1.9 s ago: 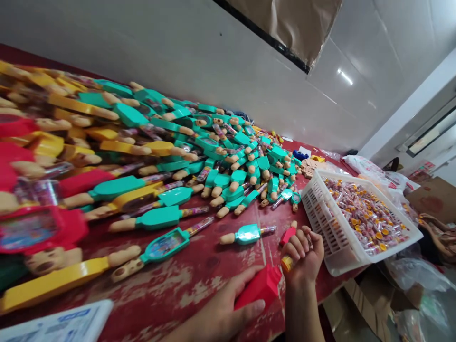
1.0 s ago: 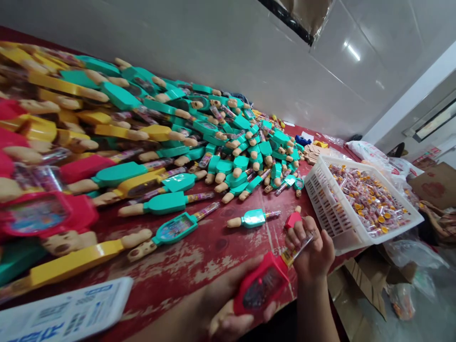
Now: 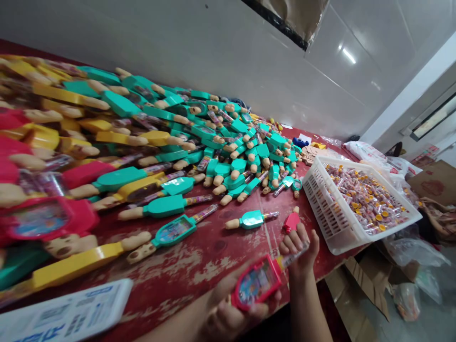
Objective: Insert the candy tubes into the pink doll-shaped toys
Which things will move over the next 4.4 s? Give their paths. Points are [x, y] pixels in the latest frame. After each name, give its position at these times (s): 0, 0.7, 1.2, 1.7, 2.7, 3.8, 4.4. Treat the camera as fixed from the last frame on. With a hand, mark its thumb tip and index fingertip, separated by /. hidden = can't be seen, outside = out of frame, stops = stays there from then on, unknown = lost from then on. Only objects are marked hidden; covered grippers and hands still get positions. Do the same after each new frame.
pink doll-shaped toy: [255, 284] [264, 295] hidden hidden hidden hidden hidden
candy tube with yellow cap: [292, 256] [300, 263] hidden hidden hidden hidden hidden
pink doll-shaped toy: [291, 221] [291, 221] [291, 221] [291, 221] [225, 240] outside [226, 332]
candy tube with yellow cap: hidden hidden hidden hidden [337, 194] [283, 325] [269, 326]
left hand: [261, 259]/[267, 299] [269, 272]/[269, 301] unknown
right hand: [309, 229]/[301, 244] [312, 239]/[304, 263] [354, 182]/[349, 190] [337, 195]/[340, 195] [337, 191]/[332, 201] outside/[274, 341] [255, 339]/[263, 324]

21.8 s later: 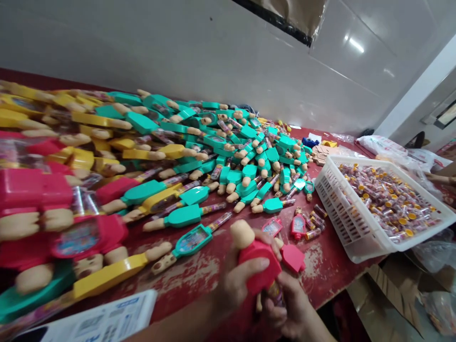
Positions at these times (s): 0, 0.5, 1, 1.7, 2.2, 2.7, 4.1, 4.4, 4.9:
pink doll-shaped toy: [258, 264] [262, 238] [262, 242] [261, 246] hidden hidden hidden hidden hidden
candy tube with yellow cap: [276, 294] [274, 267] [278, 259] [277, 266] hidden hidden hidden hidden hidden
pink doll-shaped toy: [267, 273] [267, 273] [267, 273] [267, 273] [267, 273] [267, 273] [246, 310] [251, 308] [249, 292]
candy tube with yellow cap: hidden hidden hidden hidden hidden [307, 239] [286, 305] [288, 305] [284, 295]
left hand: [266, 257]/[261, 243] [270, 236]/[259, 223] unknown
right hand: [276, 270]/[265, 291] [282, 259]/[268, 272] [280, 253]/[271, 266] [268, 269]/[270, 253] [299, 242]/[294, 242] [308, 243]/[308, 238] [285, 319]/[282, 297] [288, 320]/[284, 298] [283, 306]/[280, 291]

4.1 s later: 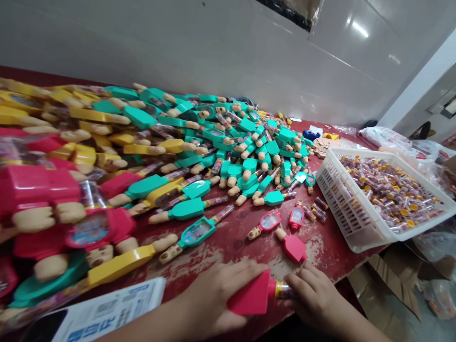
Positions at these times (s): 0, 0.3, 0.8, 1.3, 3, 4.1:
pink doll-shaped toy: [249, 294] [254, 292] [252, 279] [245, 309] [240, 311] hidden
candy tube with yellow cap: [286, 290] [289, 290] [285, 281] [283, 308] [280, 303] hidden
left hand: [235, 314]/[265, 269] [239, 309]/[269, 267] [249, 310]/[260, 249] [242, 335]/[244, 305] [246, 327]/[242, 321] unknown
right hand: [286, 302]/[283, 283] [289, 303]/[285, 284] [284, 291]/[281, 278] [289, 311]/[276, 296] [279, 313]/[280, 301] [306, 227]/[306, 232]

